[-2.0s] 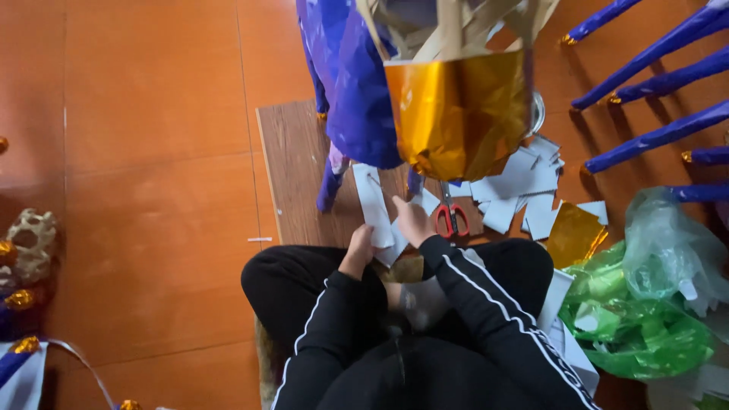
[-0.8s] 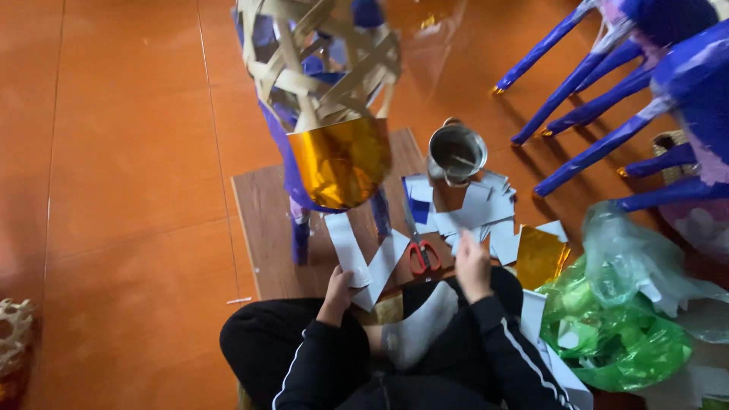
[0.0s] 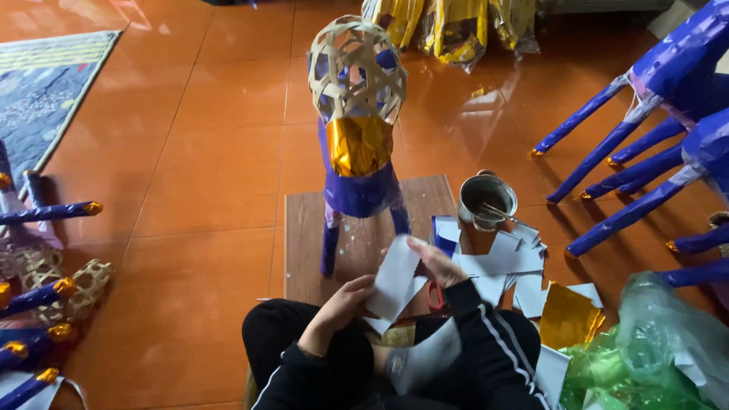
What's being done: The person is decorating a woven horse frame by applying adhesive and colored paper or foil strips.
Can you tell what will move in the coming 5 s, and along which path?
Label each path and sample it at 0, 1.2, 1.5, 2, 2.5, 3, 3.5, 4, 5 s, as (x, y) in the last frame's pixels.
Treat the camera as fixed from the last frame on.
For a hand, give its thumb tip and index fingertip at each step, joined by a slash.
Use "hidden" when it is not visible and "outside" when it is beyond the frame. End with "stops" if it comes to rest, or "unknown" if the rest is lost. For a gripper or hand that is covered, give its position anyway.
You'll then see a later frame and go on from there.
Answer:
purple woven horse frame: (359, 159) (366, 152) (368, 154) (373, 149) (373, 146) (377, 149) (372, 151) stops
purple paper strip with white back: (393, 278) (430, 110) (430, 99) (437, 65) (426, 62) (398, 51) (402, 69) (405, 73) hidden
left hand: (372, 289)/(376, 273) (315, 92)/(347, 77) (365, 91)/(342, 66) (372, 87)/(335, 58) (369, 84)/(320, 45) (374, 85)/(323, 47) (376, 84)/(321, 46) (316, 66)/(326, 45) (325, 78)/(374, 75)
right hand: (412, 230)/(399, 240) (417, 95)/(373, 80) (412, 94)/(373, 101) (404, 92)/(399, 93) (416, 91)/(451, 42) (407, 76)/(434, 41) (401, 77)/(426, 19) (420, 82)/(417, 45) (406, 83)/(409, 82)

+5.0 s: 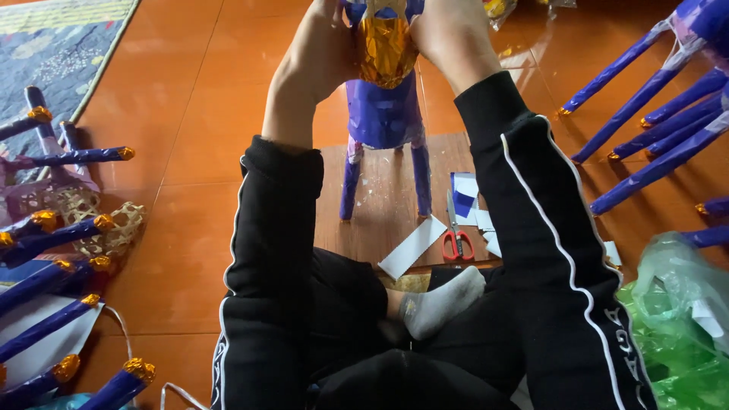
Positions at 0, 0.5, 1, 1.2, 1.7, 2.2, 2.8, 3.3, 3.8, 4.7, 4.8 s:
purple woven horse frame: (384, 100) (387, 103) (382, 105) (381, 114) (381, 100) (387, 99) (372, 93) (327, 143) stops
wooden glue stick: (511, 174) (511, 174) (511, 174) (511, 174) (511, 174) (511, 174) (511, 174) (511, 174) (511, 174) (500, 161) (485, 170)
left hand: outside/(392, 3) (381, 3)/(382, 17) (328, 129)/(311, 92) (351, 204)/(341, 176) (349, 205)/(345, 184) (314, 229)/(310, 223) (315, 227)/(302, 220) (329, 250)/(312, 237) (358, 288)/(357, 295) (382, 267)/(380, 261) (383, 266)/(382, 260)

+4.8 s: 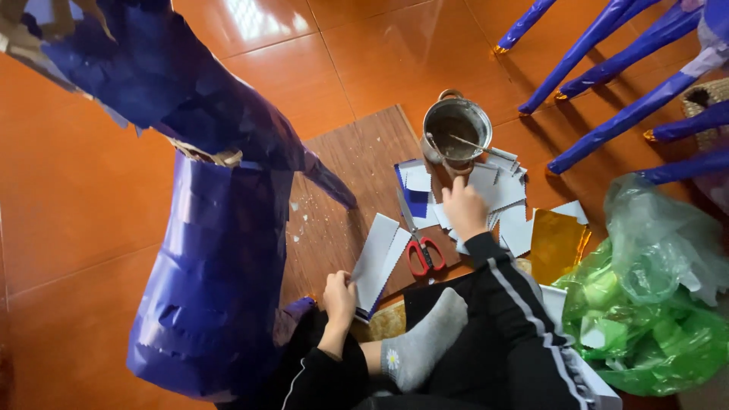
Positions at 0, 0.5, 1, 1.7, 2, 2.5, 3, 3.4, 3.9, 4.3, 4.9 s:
purple paper strip with white back: (374, 260) (371, 260) (356, 256) (341, 250) (341, 249) (331, 248) (338, 249) (344, 259) (344, 257) (347, 257) (349, 270)
wooden glue stick: (442, 162) (445, 176) (461, 170) (347, 257) (320, 250) (365, 317) (371, 319) (343, 248) (349, 242) (352, 241) (455, 168)
left hand: (353, 284)/(349, 278) (347, 281)/(348, 277) (342, 273)/(341, 270) (346, 279)/(344, 277) (354, 288)/(350, 280) (337, 278)/(337, 278) (340, 277)/(338, 277) (345, 283)/(344, 282) (343, 280)/(341, 283) (344, 282)/(342, 283) (348, 295)/(347, 291)
right hand: (451, 189)/(459, 183) (453, 190)/(440, 197) (465, 194)/(455, 192) (382, 265)/(370, 254) (359, 256)/(343, 244) (414, 326)/(392, 315) (424, 337)/(403, 325) (377, 268)/(364, 254) (382, 265)/(367, 249) (386, 265)/(373, 246) (399, 223)/(388, 207)

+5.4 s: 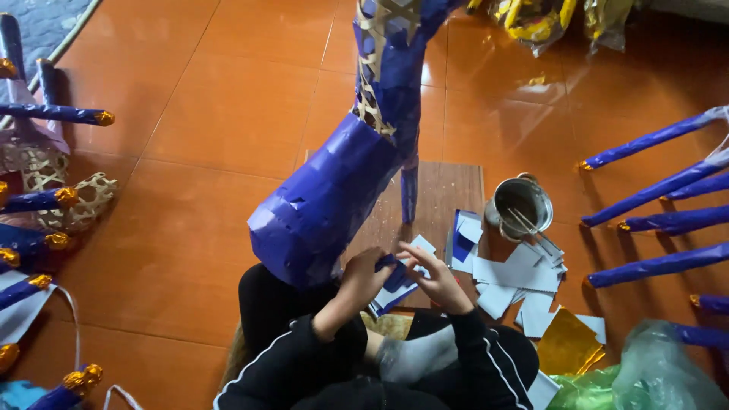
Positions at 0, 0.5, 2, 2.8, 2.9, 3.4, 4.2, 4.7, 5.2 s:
purple woven horse frame: (353, 165) (353, 165) (375, 165) (367, 181) (366, 184) (348, 173) stops
purple paper strip with white back: (394, 269) (393, 227) (378, 167) (376, 174) (373, 173) hidden hidden hidden hidden
purple paper strip with white back: hidden hidden hidden hidden hidden (476, 235) (420, 247) (375, 288) (382, 268)
wooden glue stick: (525, 228) (525, 228) (525, 228) (525, 228) (525, 228) (525, 228) (525, 228) (522, 218) (496, 225)
left hand: (399, 269)/(391, 259) (353, 201)/(355, 190) (372, 113)/(383, 99) (364, 123)/(377, 137) (367, 120)/(380, 137) (357, 231)/(362, 234) (401, 280)/(398, 287) (380, 298)/(373, 286) (384, 289)/(380, 268)
right hand: (403, 276)/(401, 247) (445, 216)/(442, 217) (435, 160)/(447, 139) (412, 183)/(421, 158) (412, 183)/(421, 156) (470, 259)/(468, 256) (430, 268)/(425, 264) (518, 236)/(516, 228) (491, 254)/(492, 247)

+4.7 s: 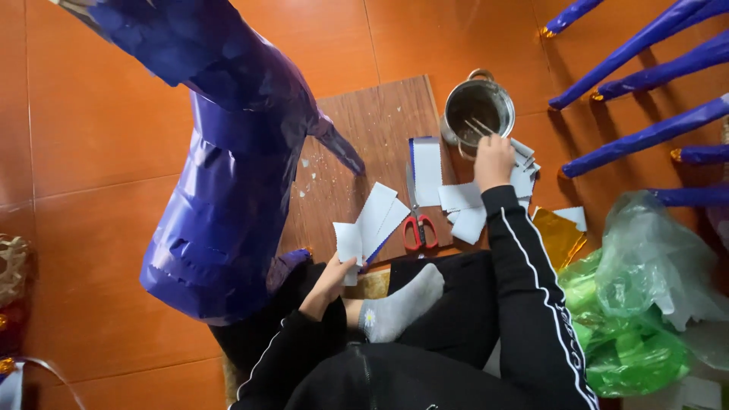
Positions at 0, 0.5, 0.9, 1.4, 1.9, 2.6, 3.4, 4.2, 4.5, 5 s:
purple paper strip with white back: (349, 248) (347, 229) (349, 230) (351, 228) (343, 228) (353, 232) (353, 232) (356, 228) (363, 223) (318, 209)
wooden glue stick: (480, 132) (454, 147) (428, 178) (329, 232) (351, 280) (349, 231) (355, 237) (471, 156) (483, 170) (483, 170)
left hand: (356, 258)/(347, 245) (355, 252)/(345, 229) (354, 243)/(345, 230) (354, 242)/(349, 240) (343, 241)/(344, 239) (353, 242)/(350, 241) (352, 241)/(348, 243) (355, 234)/(357, 231) (345, 221)/(348, 214) (260, 238)/(247, 228)
right hand: (482, 149)/(478, 140) (458, 177)/(458, 167) (445, 205)/(434, 202) (376, 252)/(355, 236) (397, 301)/(379, 288) (381, 254)/(372, 239) (393, 259)/(377, 241) (430, 173)/(434, 169) (367, 234)/(368, 233) (364, 222)/(365, 218)

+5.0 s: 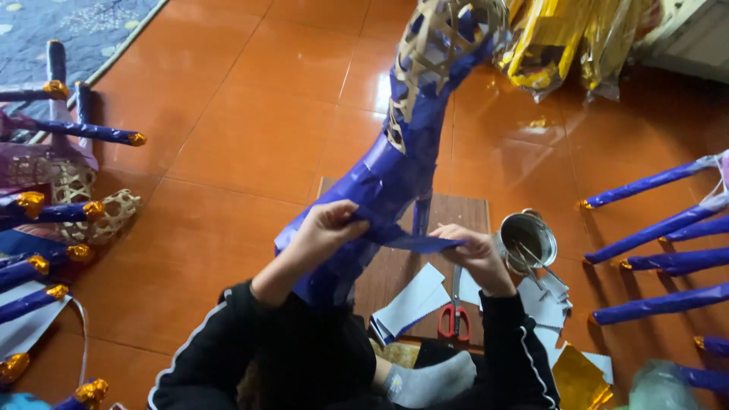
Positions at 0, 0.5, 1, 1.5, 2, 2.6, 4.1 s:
purple woven horse frame: (382, 182) (382, 182) (393, 160) (397, 168) (401, 174) (392, 186) (397, 181)
purple paper strip with white back: (399, 238) (408, 174) (409, 174) (408, 176) (401, 178) (394, 182) hidden
left hand: (373, 226)/(367, 216) (376, 123)/(384, 136) (396, 117)/(399, 125) (404, 117)/(414, 106) (384, 127)/(407, 124) (378, 117)/(398, 123) (416, 133)/(379, 73)
right hand: (438, 252)/(439, 250) (446, 172)/(445, 183) (450, 168)/(459, 140) (456, 170)/(447, 145) (450, 157)/(438, 134) (423, 188)/(435, 161) (419, 112)/(440, 85)

